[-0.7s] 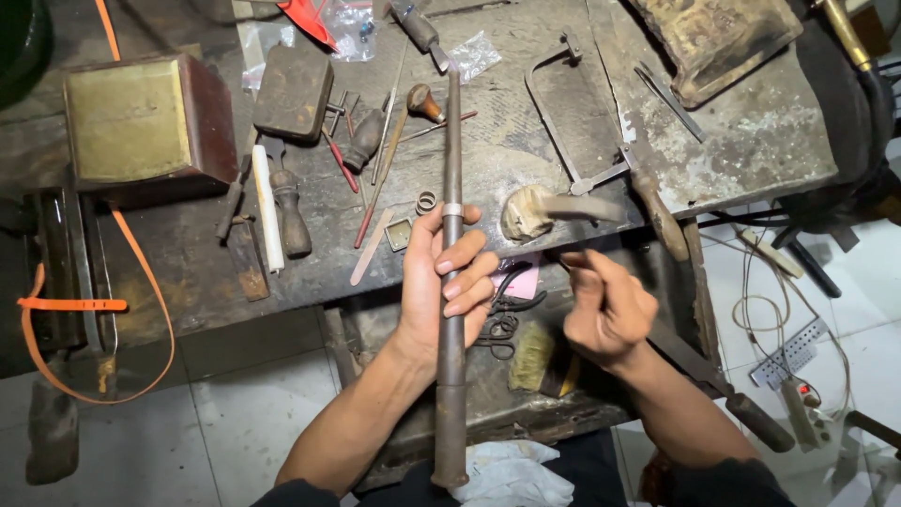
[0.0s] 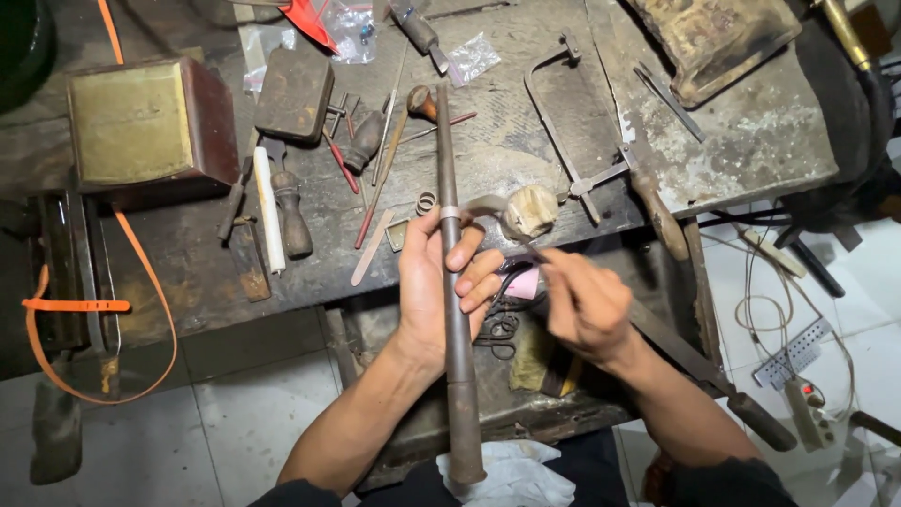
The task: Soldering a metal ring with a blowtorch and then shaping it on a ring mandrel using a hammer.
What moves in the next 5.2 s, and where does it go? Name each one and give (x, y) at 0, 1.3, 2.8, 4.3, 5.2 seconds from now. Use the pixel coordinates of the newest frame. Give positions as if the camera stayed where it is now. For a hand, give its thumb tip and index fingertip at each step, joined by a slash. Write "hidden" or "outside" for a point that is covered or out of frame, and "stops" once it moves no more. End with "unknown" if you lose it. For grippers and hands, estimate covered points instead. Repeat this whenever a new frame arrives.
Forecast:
tapered steel ring mandrel: (455, 286) (460, 278) (466, 268) (458, 272) (452, 273)
small metal hammer: (518, 237) (540, 237) (522, 231) (513, 235) (523, 234)
left hand: (438, 206)/(459, 226) (441, 207)/(465, 227) (443, 197)/(479, 216) (442, 202)/(461, 233) (437, 199)/(470, 215)

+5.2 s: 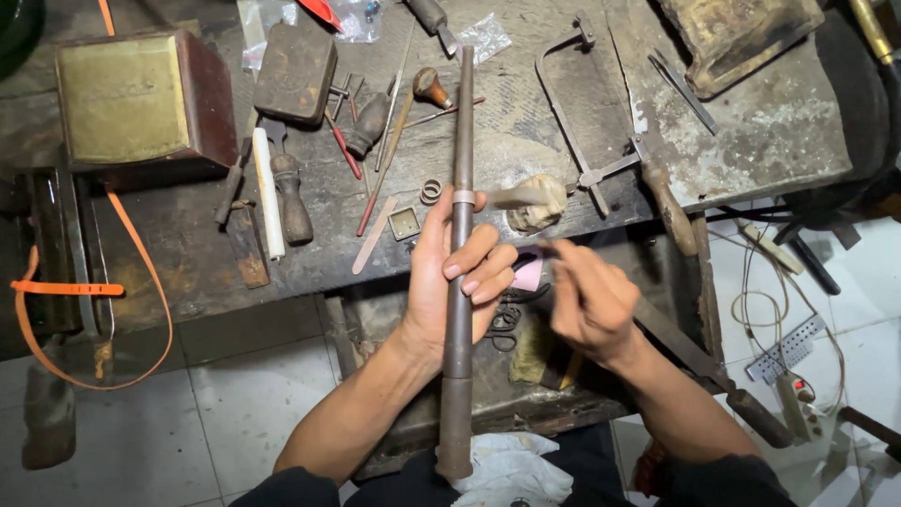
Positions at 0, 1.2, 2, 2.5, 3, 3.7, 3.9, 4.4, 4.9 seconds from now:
tapered steel ring mandrel: (460, 265) (457, 265) (455, 272) (444, 188) (432, 222) (625, 260) (611, 327) (666, 281) (666, 279)
small metal hammer: (532, 225) (554, 230) (515, 232) (541, 234) (548, 243) (728, 286) (688, 327) (699, 281) (705, 267)
silver band ring: (463, 196) (462, 198) (460, 201) (378, 191) (263, 177) (431, 175) (439, 187) (464, 218) (469, 217)
left hand: (445, 188)/(480, 206) (444, 189)/(480, 204) (439, 175)/(470, 236) (455, 207)/(485, 193) (272, 168)/(282, 150) (459, 183)/(437, 149) (469, 187)/(450, 169) (502, 215)/(455, 213) (513, 223)/(471, 198)
right hand: (557, 255)/(547, 248) (572, 263)/(554, 252) (541, 263)/(527, 259) (505, 319)/(527, 309) (531, 272)/(563, 266) (687, 336)/(745, 353) (688, 392)/(727, 391) (674, 314)/(709, 329) (665, 302)/(702, 327)

